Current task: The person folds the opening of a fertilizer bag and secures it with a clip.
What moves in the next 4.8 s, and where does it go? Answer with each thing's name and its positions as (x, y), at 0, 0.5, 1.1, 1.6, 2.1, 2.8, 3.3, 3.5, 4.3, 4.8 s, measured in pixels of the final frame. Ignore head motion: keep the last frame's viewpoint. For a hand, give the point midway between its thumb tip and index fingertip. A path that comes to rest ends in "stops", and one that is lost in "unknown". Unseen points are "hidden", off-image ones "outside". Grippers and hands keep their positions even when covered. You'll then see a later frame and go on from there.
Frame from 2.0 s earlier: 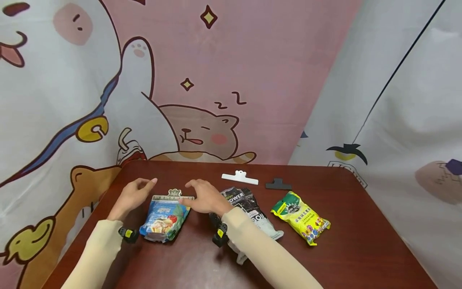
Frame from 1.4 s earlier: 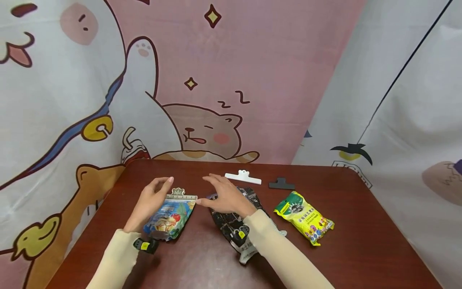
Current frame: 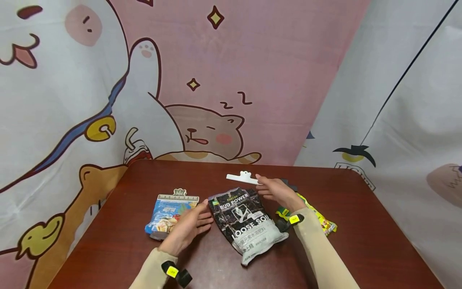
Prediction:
black and white fertilizer bag: (245, 222) (245, 222) (245, 224) (246, 223) (248, 217) (254, 206) (254, 196) (254, 196) (261, 200) (266, 198)
left hand: (211, 205) (219, 209) (220, 212) (221, 209) (224, 199) (227, 185) (225, 181) (224, 182) (223, 189) (225, 183)
right hand: (262, 179) (260, 191) (259, 194) (261, 191) (268, 186) (279, 185) (280, 185) (281, 187) (283, 194) (281, 188)

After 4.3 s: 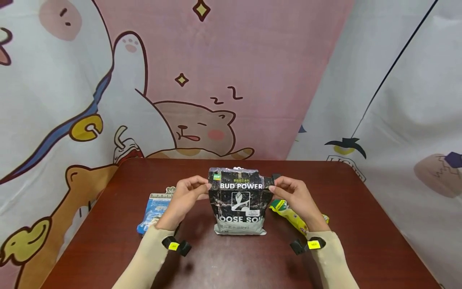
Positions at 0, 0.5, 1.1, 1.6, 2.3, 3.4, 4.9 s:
black and white fertilizer bag: (240, 203) (241, 204) (241, 206) (241, 209) (240, 211) stops
left hand: (215, 186) (217, 181) (224, 187) (224, 192) (224, 194) (244, 195) (240, 197)
right hand: (275, 189) (273, 184) (265, 188) (264, 191) (264, 191) (246, 196) (249, 198)

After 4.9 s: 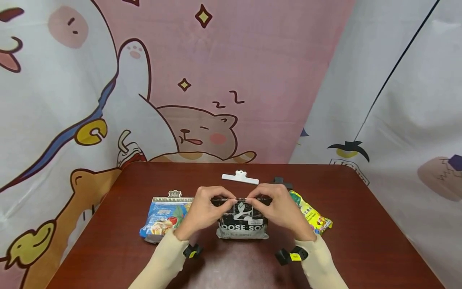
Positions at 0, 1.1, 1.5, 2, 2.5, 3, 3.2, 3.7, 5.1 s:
left hand: (242, 201) (237, 201) (236, 201) (235, 201) (234, 201) (231, 198) (231, 199) (231, 199) (226, 195)
right hand: (251, 202) (255, 202) (257, 202) (259, 201) (260, 200) (264, 199) (264, 199) (264, 199) (269, 195)

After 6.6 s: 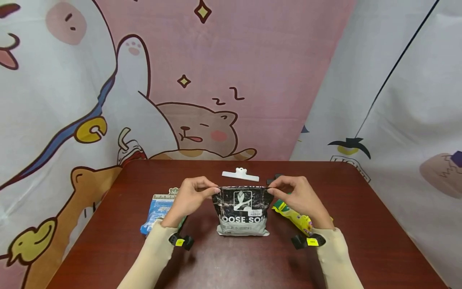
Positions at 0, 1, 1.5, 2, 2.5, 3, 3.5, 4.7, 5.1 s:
right hand: (274, 192) (273, 177) (269, 174) (261, 175) (252, 175) (245, 172) (244, 173) (241, 174) (240, 172)

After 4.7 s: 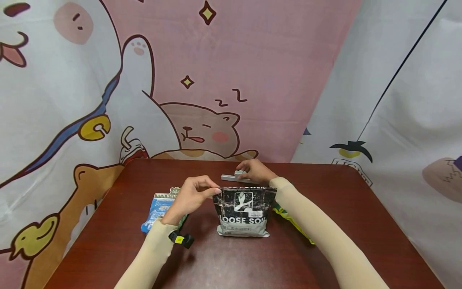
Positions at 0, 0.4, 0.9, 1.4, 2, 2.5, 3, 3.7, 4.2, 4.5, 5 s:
white bag clip: (240, 177) (239, 176) (242, 175) (247, 174) (258, 172) (262, 172) (263, 174) (257, 178) (251, 183) (248, 186) (244, 188)
right hand: (242, 175) (242, 173) (246, 172) (252, 169) (263, 166) (268, 166) (270, 167) (265, 172) (260, 178) (256, 181) (251, 183)

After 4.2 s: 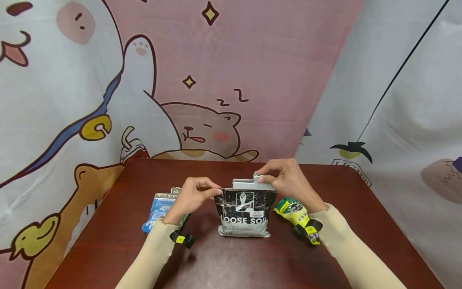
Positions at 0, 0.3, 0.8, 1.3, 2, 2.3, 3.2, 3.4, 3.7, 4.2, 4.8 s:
black and white fertilizer bag: (244, 212) (244, 212) (244, 212) (244, 213) (244, 212) (244, 212) (245, 212) (244, 213) (245, 212) (241, 214) (236, 218)
white bag clip: (255, 183) (252, 186) (248, 188) (243, 189) (242, 190) (242, 190) (246, 190) (246, 189) (245, 188) (241, 187) (236, 187)
right hand: (261, 178) (258, 181) (253, 183) (247, 186) (245, 188) (245, 188) (269, 183) (270, 191) (270, 191) (265, 190) (258, 190)

